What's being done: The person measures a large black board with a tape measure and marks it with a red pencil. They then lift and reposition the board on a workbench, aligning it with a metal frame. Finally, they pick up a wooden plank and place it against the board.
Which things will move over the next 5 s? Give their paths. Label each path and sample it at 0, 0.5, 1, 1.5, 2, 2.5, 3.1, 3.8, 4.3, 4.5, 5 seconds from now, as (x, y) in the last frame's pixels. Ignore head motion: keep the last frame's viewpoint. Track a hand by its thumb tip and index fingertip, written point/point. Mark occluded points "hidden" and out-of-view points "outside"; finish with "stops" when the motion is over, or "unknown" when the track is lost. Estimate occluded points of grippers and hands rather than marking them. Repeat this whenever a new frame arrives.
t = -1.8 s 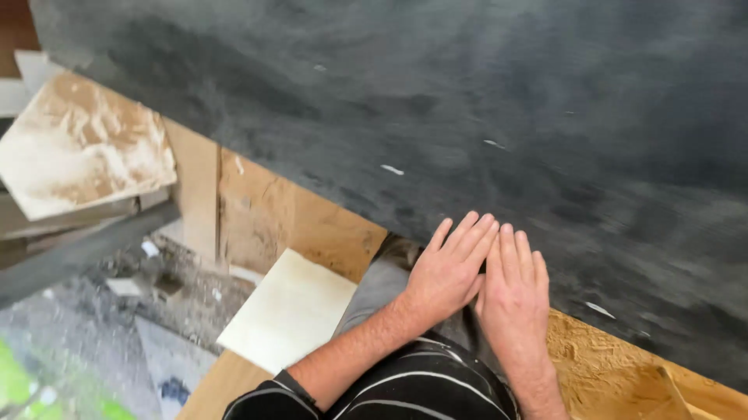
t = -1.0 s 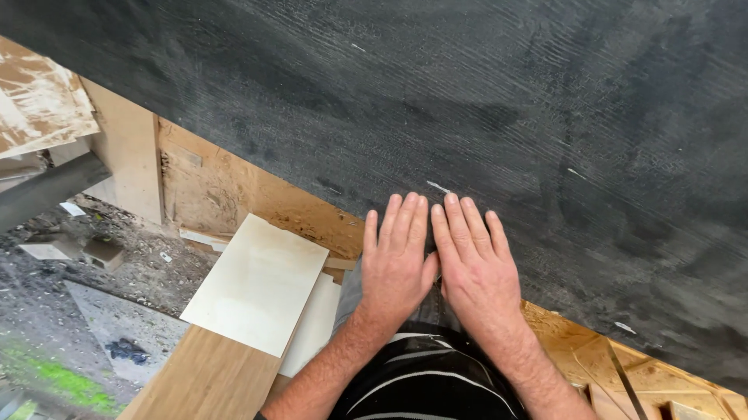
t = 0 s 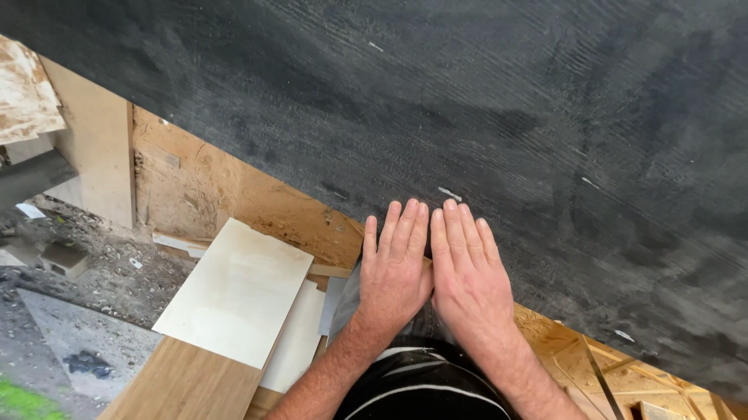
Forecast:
left hand: (430, 252)/(421, 207) (431, 253)/(421, 208) (430, 249)/(423, 206) (434, 253)/(423, 208) (452, 226)/(409, 160) (550, 336)/(569, 319) outside/(643, 404) outside outside outside outside
right hand: (440, 255)/(439, 209) (428, 245)/(430, 197) (439, 250)/(440, 204) (441, 252)/(440, 203) (452, 305)/(435, 276) (534, 385)/(543, 383) outside outside outside outside outside

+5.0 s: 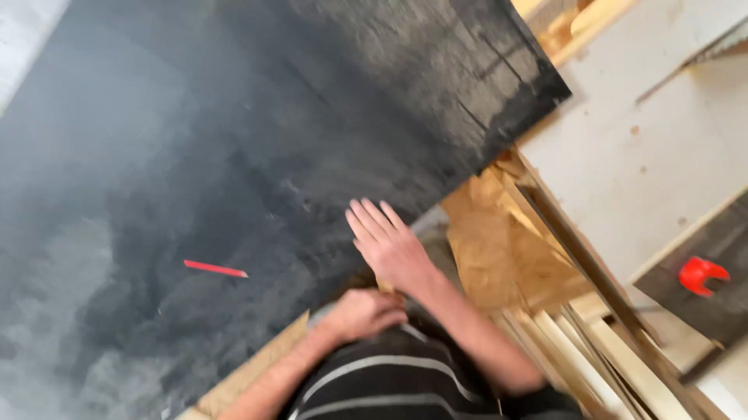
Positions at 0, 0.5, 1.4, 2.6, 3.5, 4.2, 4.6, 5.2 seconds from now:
red pencil: (216, 268) (216, 268) (216, 268) (216, 268) (216, 268) (214, 254) (224, 261) (294, 293)
red tape measure: (702, 275) (702, 275) (702, 275) (702, 275) (702, 275) (702, 275) (702, 275) (684, 287)
left hand: (405, 319)/(404, 308) (441, 256)/(433, 239) (416, 226)/(382, 194) (416, 224)/(375, 192) (380, 238)/(350, 209) (224, 264)/(227, 266) (237, 262)/(228, 266) (580, 291)/(558, 269)
right hand: (361, 239)/(353, 209) outside (435, 142)/(436, 86) outside (477, 55)/(485, 49) (317, 317)/(310, 310) (379, 304)/(381, 292) (666, 282)/(721, 279)

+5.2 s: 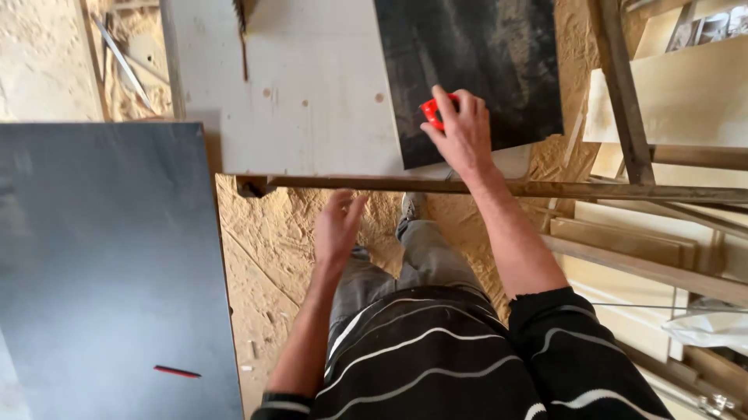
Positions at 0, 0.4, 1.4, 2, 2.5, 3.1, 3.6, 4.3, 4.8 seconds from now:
red tape measure: (438, 112) (520, 178) (501, 244) outside outside outside outside outside outside
small black board: (470, 58) (467, 33) (588, 50) (639, 397) outside outside outside outside hidden
left hand: (363, 198)/(350, 194) (401, 123)/(386, 123) (453, 97)/(462, 110) (538, 340)/(549, 318) outside outside outside outside (553, 410)/(549, 407)
right hand: (426, 123)/(442, 81) (533, 156)/(520, 157) (511, 213)/(499, 213) outside outside outside outside outside outside

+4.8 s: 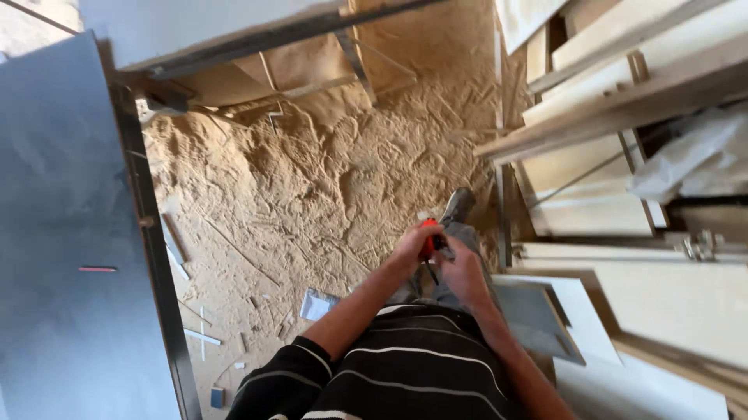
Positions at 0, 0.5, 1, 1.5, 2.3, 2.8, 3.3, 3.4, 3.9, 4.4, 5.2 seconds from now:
red tape measure: (430, 238) (354, 42) outside outside stops
wooden saw fence with metal frame: (625, 105) (625, 105) (625, 105) (625, 105) (592, 129) (496, 17) outside outside outside outside outside
left hand: (439, 226)/(440, 229) (372, 40)/(353, 38) outside (572, 51)/(582, 31) (620, 95)/(634, 71) (518, 22)/(519, 5) (371, 51)/(394, 46) (356, 93)/(378, 85) (307, 157)/(325, 149) (241, 99)/(257, 95) (239, 29)/(252, 30)
right hand: (438, 252)/(442, 231) (480, 129)/(480, 127) (543, 119)/(534, 125) (656, 134)/(644, 137) (593, 154)/(587, 153) (556, 100)/(546, 111) outside/(498, 9) outside outside outside outside

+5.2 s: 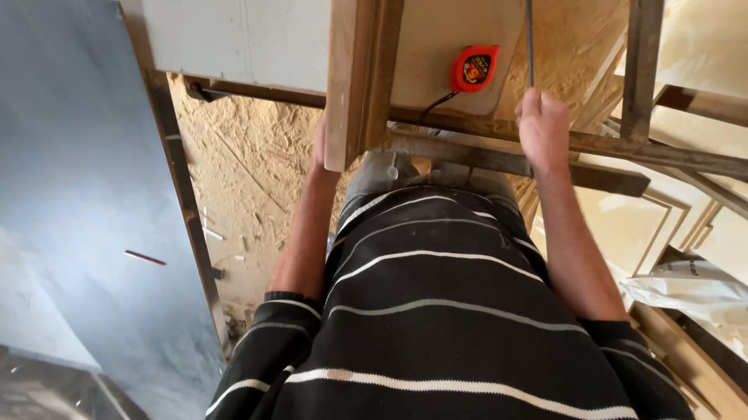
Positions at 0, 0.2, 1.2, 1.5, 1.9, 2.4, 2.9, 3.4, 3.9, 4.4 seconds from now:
red tape measure: (473, 69) (473, 69) (473, 69) (469, 67) (501, 72) (637, 68) (350, 106) (193, 135) (107, 142) (109, 145)
wooden saw fence with metal frame: (360, 64) (356, 53) outside outside outside outside outside outside outside (290, 10)
left hand: (343, 113)/(355, 104) (337, 107)/(348, 103) (330, 89)/(354, 102) (327, 79)/(352, 93) (319, 79)/(341, 88) (289, 85)/(311, 91) (342, 124)/(312, 94) (159, 146)/(176, 127) (91, 144)/(61, 145) (359, 104)/(314, 39)
right hand: (530, 88)/(518, 114) (523, 78)/(519, 107) (526, 75)/(518, 88) (447, 98)/(475, 35) (475, 78)/(506, 38) (679, 53)/(648, 37) (341, 96)/(315, 91) (176, 158)/(146, 123) (332, 151)/(337, 147) (378, 142)/(371, 151)

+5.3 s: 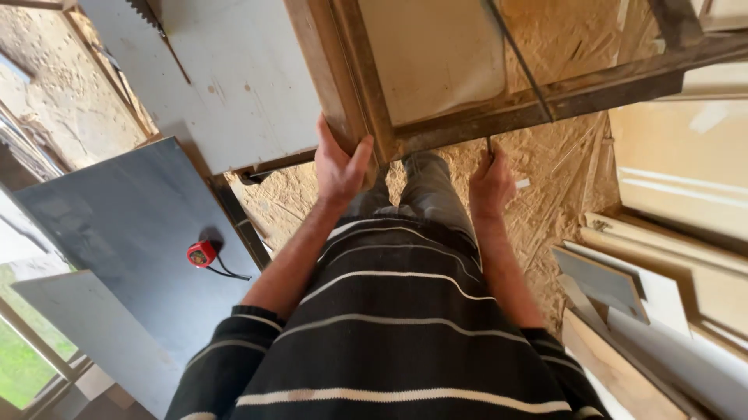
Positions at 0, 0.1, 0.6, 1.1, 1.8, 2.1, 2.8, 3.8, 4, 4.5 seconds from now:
wooden saw fence with metal frame: (337, 76) (328, 53) (287, 22) outside (280, 21) outside outside outside outside outside
left hand: (368, 139)/(334, 109) (367, 137)/(326, 103) (353, 100)/(319, 84) (292, 150)/(267, 125) (258, 124)/(245, 93) (313, 77)/(288, 37) (336, 3)/(369, 1) (472, 174)/(459, 131) (447, 196)/(450, 136) (418, 168)/(418, 169)
right hand: (488, 155)/(492, 153) (482, 160)/(493, 148) (507, 149)/(490, 163) (421, 185)/(432, 185) (411, 167)/(428, 152) (493, 154)/(480, 152) (516, 141)/(531, 122) (597, 123)/(571, 139) (589, 125)/(561, 140) (534, 138)/(534, 143)

